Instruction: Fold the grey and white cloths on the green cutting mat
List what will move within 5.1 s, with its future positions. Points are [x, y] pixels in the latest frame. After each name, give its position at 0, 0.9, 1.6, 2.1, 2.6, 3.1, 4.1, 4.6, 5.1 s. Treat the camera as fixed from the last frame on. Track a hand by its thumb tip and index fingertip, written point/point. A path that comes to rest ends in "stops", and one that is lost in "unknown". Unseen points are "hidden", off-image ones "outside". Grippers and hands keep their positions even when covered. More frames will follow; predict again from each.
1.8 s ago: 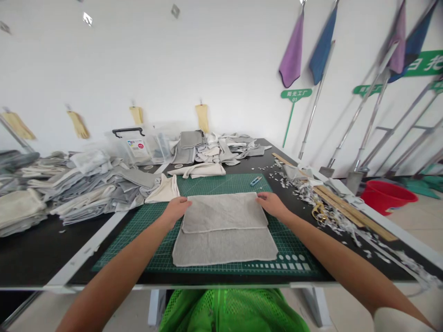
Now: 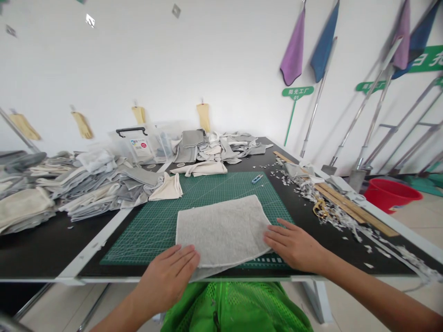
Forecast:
grey cloth: [223, 233] [226, 236] [232, 227] [232, 229] [232, 229] [232, 229] [230, 227] [230, 227] [221, 224]
left hand: [187, 270]/[202, 260] [195, 278]/[212, 260] [199, 253]/[211, 240] [225, 236]/[230, 217] [213, 217]/[210, 202] [205, 203]/[203, 188] [199, 203]/[198, 204] [202, 210]/[204, 204] [193, 208]/[196, 205]
right hand: [277, 247]/[264, 241] [268, 283]/[252, 249] [223, 223]/[222, 202] [224, 224]/[221, 204] [225, 226]/[221, 205] [225, 226]/[222, 204] [241, 217]/[241, 198] unknown

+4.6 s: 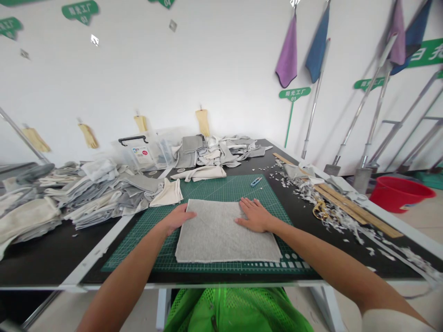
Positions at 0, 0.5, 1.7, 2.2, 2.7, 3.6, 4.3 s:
grey cloth: [226, 231] [217, 228] [236, 232] [236, 231] [232, 231] [235, 228] [239, 208]
left hand: [199, 214]/[202, 209] [191, 213]/[194, 210] [249, 211]/[240, 203] [240, 203]/[243, 198] [233, 217]/[231, 203] [230, 208]/[233, 198] [215, 213]/[218, 211]

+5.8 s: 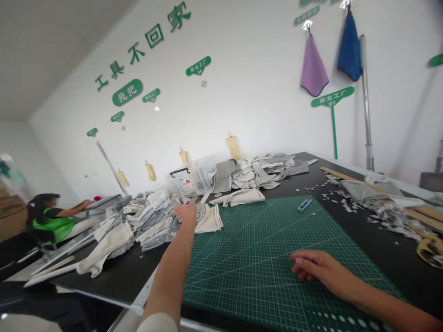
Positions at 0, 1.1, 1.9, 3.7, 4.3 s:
small folded white cloth: [210, 219] hidden [220, 223] [184, 203] [179, 203]

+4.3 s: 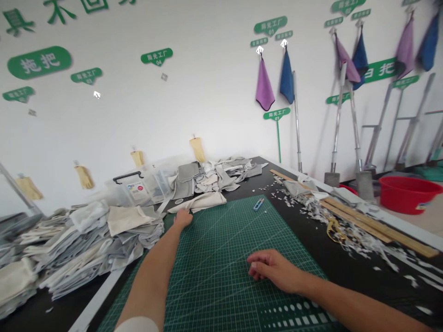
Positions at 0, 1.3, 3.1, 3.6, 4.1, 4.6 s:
large white cloth: [203, 202] [178, 201] [202, 228] [204, 232] [191, 242] [202, 246]
left hand: [192, 211]/[189, 207] [163, 156]/[167, 149] unknown
right hand: [252, 265]/[247, 266] [249, 267]/[242, 259] [212, 162]/[205, 158] [213, 164]/[207, 166] [207, 186]/[206, 176] [206, 197]/[201, 186]

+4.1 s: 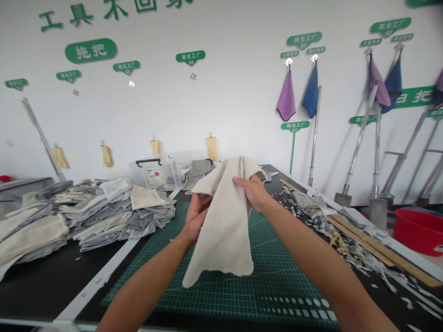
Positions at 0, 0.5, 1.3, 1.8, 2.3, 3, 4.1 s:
large white cloth: [225, 214] [231, 219] [228, 218] [222, 213] [216, 210] [226, 208] [233, 212]
left hand: [209, 201]/[208, 186] [224, 206]/[224, 192] [198, 184]/[201, 182] [187, 176]/[187, 175] [184, 172]/[179, 156] [194, 179]/[187, 157] [185, 173]/[188, 172]
right hand: [234, 178]/[232, 170] [232, 186]/[227, 178] [244, 183]/[239, 176] [255, 179]/[249, 175] [270, 160]/[254, 164] [264, 173]/[270, 153] [276, 170]/[277, 159]

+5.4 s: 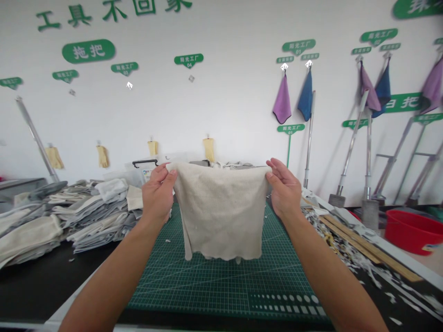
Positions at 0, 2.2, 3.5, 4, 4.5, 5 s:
large white cloth: [223, 210] [223, 257] stops
right hand: [268, 173]/[273, 160] [247, 229]/[248, 213] [233, 232]/[234, 231] [235, 228]/[235, 231] stops

